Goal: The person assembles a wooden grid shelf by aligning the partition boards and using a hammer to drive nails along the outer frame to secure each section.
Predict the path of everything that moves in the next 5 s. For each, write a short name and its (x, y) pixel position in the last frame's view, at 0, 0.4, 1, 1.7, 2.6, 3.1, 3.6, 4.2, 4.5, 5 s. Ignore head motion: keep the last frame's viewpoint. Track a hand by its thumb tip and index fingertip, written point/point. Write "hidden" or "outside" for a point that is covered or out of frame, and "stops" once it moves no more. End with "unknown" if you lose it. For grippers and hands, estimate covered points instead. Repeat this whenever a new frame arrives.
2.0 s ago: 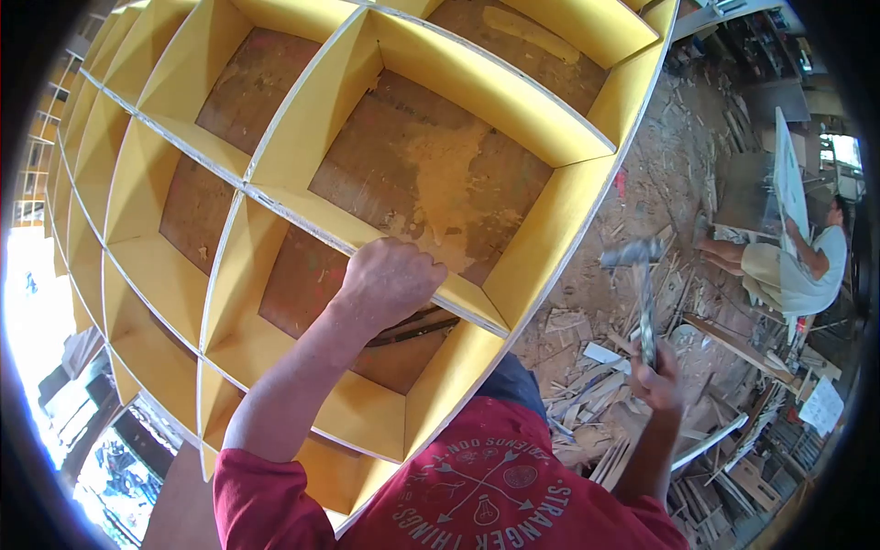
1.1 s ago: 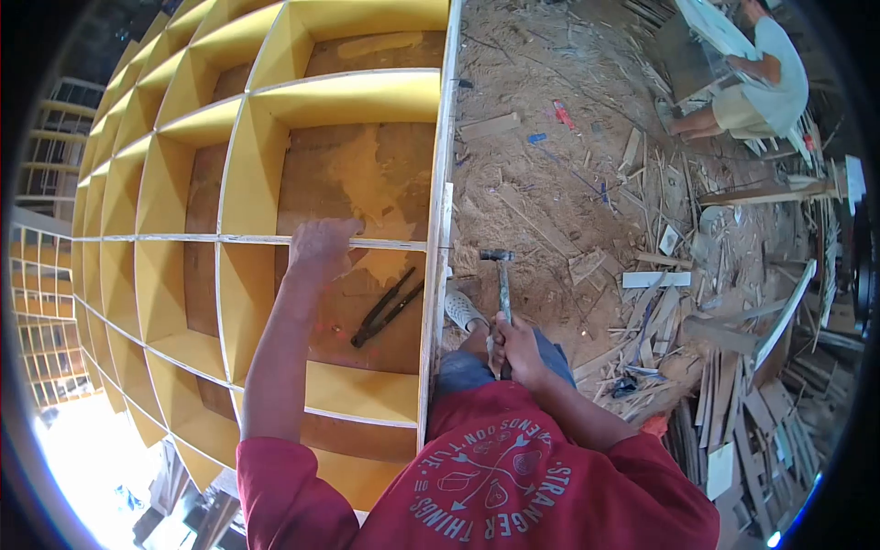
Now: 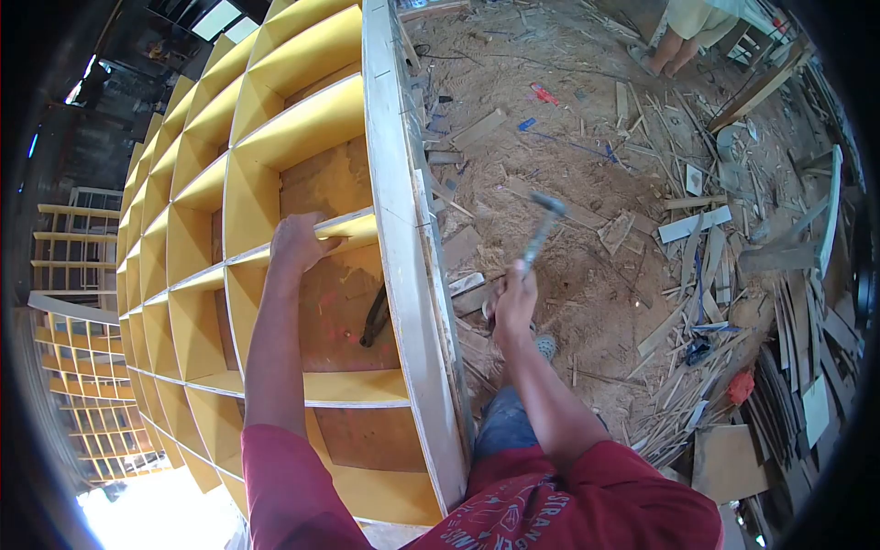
ball-peen hammer: (533, 247) (539, 259) (501, 252) (491, 246) (457, 264) (459, 258) (559, 279) (623, 206) (522, 89) (485, 66)
left hand: (342, 242)/(325, 228) (341, 242)/(323, 229) (339, 243)/(324, 228) (340, 242)/(325, 228) (342, 241)/(328, 223) (341, 244)/(327, 227) (335, 245)/(322, 228) (326, 199)/(329, 174) (363, 75)/(320, 59) (356, 75)/(329, 55)
right hand: (517, 262)/(503, 270) (499, 273)/(490, 280) (486, 276)/(481, 288) (474, 274)/(471, 285) (453, 284)/(456, 287) (440, 285)/(451, 292) (563, 299)/(574, 316) (620, 228)/(625, 242) (529, 106)/(540, 118) (497, 77)/(510, 78)

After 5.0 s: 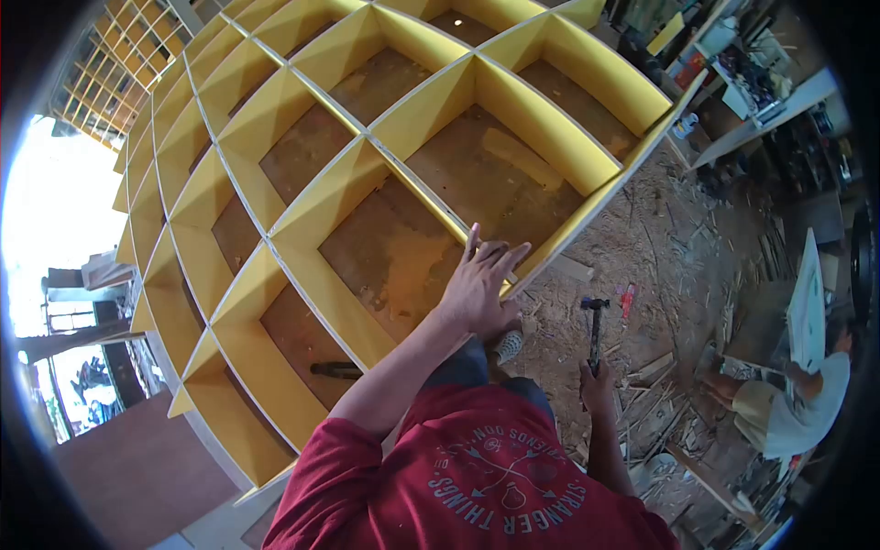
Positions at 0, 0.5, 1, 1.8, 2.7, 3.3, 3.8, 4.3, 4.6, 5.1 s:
ball-peen hammer: (594, 341) (578, 315) (551, 300) (564, 336) (511, 358) (558, 399) (540, 372) (525, 364) (521, 361) (521, 354)
left hand: (508, 300)/(526, 242) (502, 295)/(523, 228) (506, 296)/(521, 225) (512, 306)/(529, 243) (546, 272)/(560, 216) (546, 270)/(560, 216) (546, 272)/(547, 221) (540, 277)/(538, 236) (542, 278)/(530, 260) (546, 275)/(534, 251)
right hand: (584, 362)/(587, 372) (582, 322)/(566, 330) (548, 306)/(530, 318) (551, 370)/(560, 369) (492, 374)/(471, 371) (538, 405)/(520, 393) (517, 383)/(501, 376) (507, 378)/(492, 371) (503, 377)/(489, 372) (497, 373)/(479, 369)

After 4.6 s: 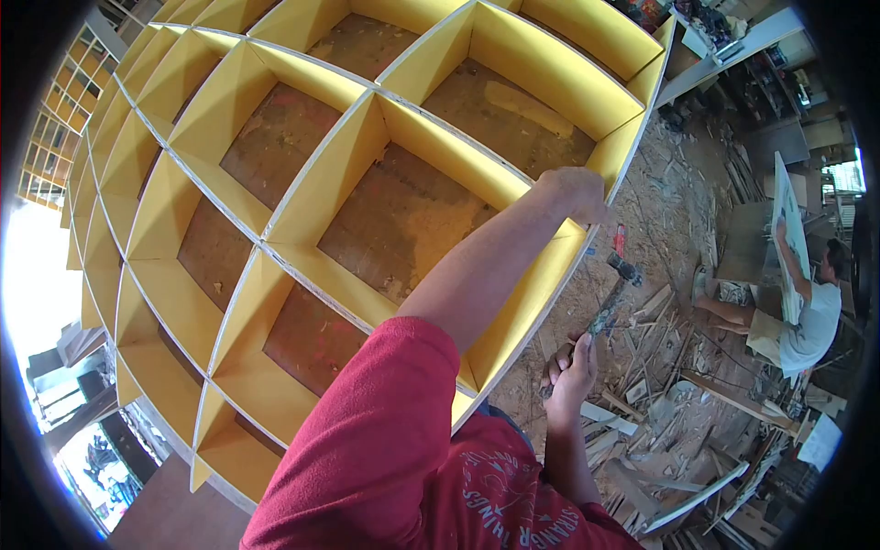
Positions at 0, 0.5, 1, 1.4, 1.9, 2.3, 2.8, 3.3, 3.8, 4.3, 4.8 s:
ball-peen hammer: (604, 313) (606, 306) (658, 346) (657, 354) (611, 329) (595, 313) (630, 328) (641, 362) (575, 307) (610, 319) (576, 310)
left hand: (610, 222)/(584, 207) (609, 219)/(584, 197) (605, 212)/(584, 194) (596, 208)/(578, 189) (603, 213)/(586, 175) (605, 212)/(588, 164) (599, 208)/(586, 162) (597, 206)/(587, 163) (602, 209)/(590, 164) (615, 220)/(610, 176) (529, 209)/(527, 200)
right hand: (591, 336)/(571, 335) (588, 332)/(565, 335) (638, 351)/(618, 345) (634, 357)/(615, 349) (588, 340)/(574, 342) (575, 336)/(552, 345) (616, 346)/(594, 344) (632, 345)/(615, 340) (562, 330)/(545, 332) (595, 333)/(579, 340) (563, 326)/(555, 330)

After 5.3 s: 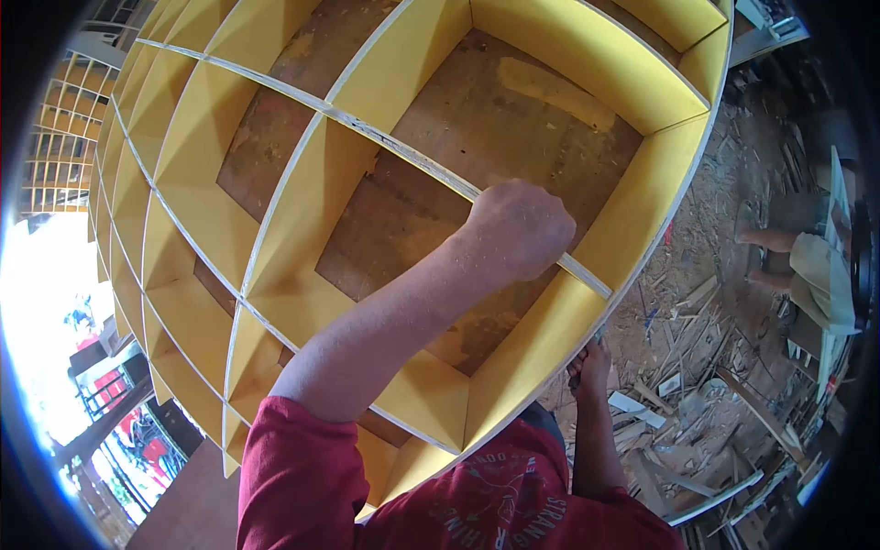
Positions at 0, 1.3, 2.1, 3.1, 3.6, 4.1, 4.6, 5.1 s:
ball-peen hammer: (591, 351) (612, 362) (623, 368) (554, 335) (588, 354) (583, 348) (598, 334) (606, 319)
left hand: (526, 250)/(526, 247) (547, 267)/(551, 237) (549, 269)/(553, 240) (552, 271)/(553, 241) (547, 266)/(551, 240) (552, 270)/(560, 249) (528, 248)/(544, 237) (538, 243)/(549, 231)
right hand: (588, 332)/(585, 336) (592, 376)/(579, 373) (599, 377)/(587, 378) (533, 351)/(532, 348) (564, 371)/(551, 378) (554, 364)/(548, 354) (577, 353)/(575, 360) (597, 310)/(593, 321)

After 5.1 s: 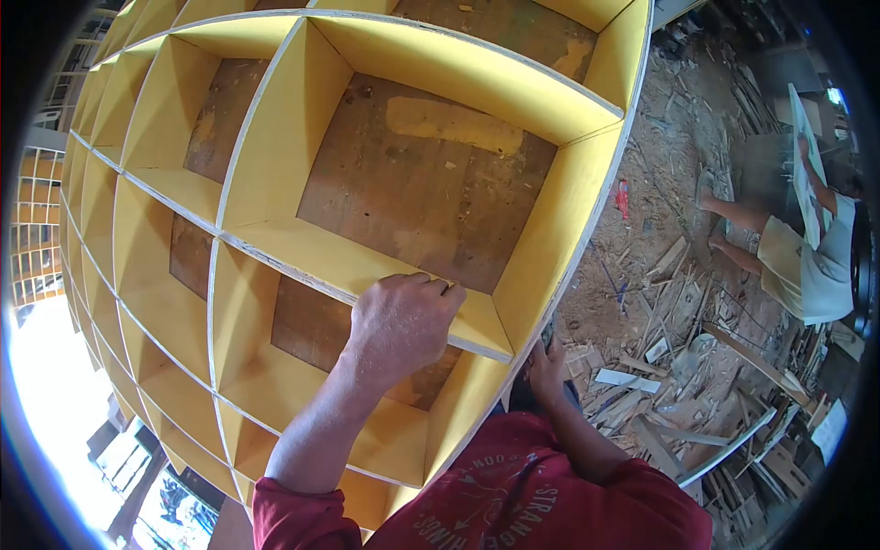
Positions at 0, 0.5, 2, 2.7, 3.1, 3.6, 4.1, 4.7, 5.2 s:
ball-peen hammer: (546, 341) (577, 312) (542, 393) (516, 399) (612, 341) (703, 219) (755, 116) (734, 49) (725, 36)
left hand: (430, 320)/(439, 307) (433, 328)/(441, 312) (394, 444)/(396, 424) (390, 440)/(390, 423) (349, 490)/(343, 483) (631, 308)/(607, 283) outside outside outside
right hand: (535, 334)/(533, 344) (563, 334)/(559, 350) (524, 393)/(511, 409) (510, 399)/(505, 410) (603, 347)/(599, 356) (699, 228)/(699, 236) (751, 122)/(755, 135) (736, 61)/(741, 68) (728, 47)/(732, 54)

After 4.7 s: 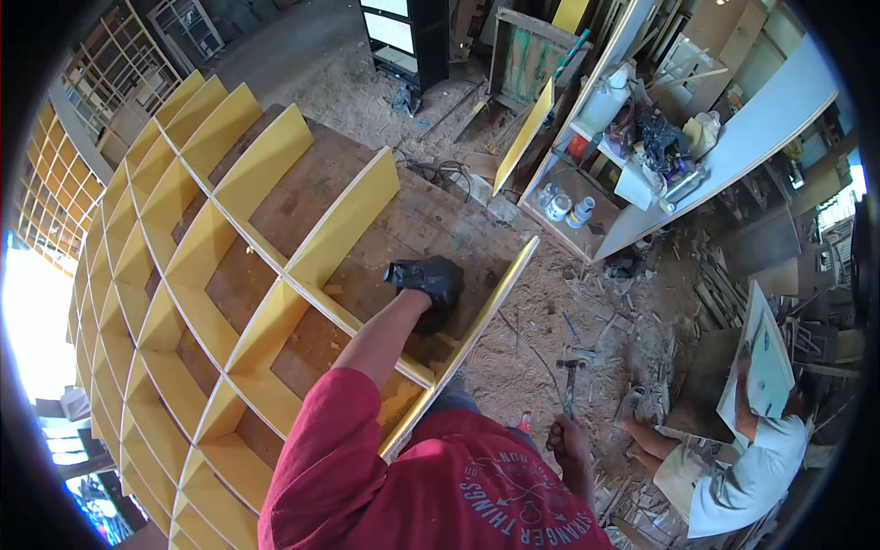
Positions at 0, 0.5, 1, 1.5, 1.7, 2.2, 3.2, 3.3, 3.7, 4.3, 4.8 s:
ball-peen hammer: (568, 396) (564, 382) (563, 379) (559, 372) (548, 365) (541, 367) (525, 468) (522, 485) (459, 536) outside outside
black plastic bag: (430, 283) (432, 279) (426, 290) (415, 280) (414, 280) (424, 290) (407, 324) (407, 324) (407, 324) (407, 324) hidden
bunch of small nails: hidden hidden hidden hidden hidden hidden (394, 411) (395, 460) outside outside outside
left hand: (453, 290)/(450, 282) (435, 292)/(432, 281) (432, 288)/(429, 279) (425, 279)/(421, 272) (422, 278)/(418, 271) (423, 292)/(422, 284) (377, 408)/(388, 398) (382, 458)/(392, 453) outside/(415, 549) outside (331, 549)/(335, 547)
right hand: (558, 413)/(559, 420) (556, 399)/(556, 406) (555, 398)/(555, 402) (549, 398)/(550, 405) (539, 398)/(542, 405) (534, 397)/(536, 405) (514, 493)/(517, 493) (508, 510)/(511, 506) outside outside outside

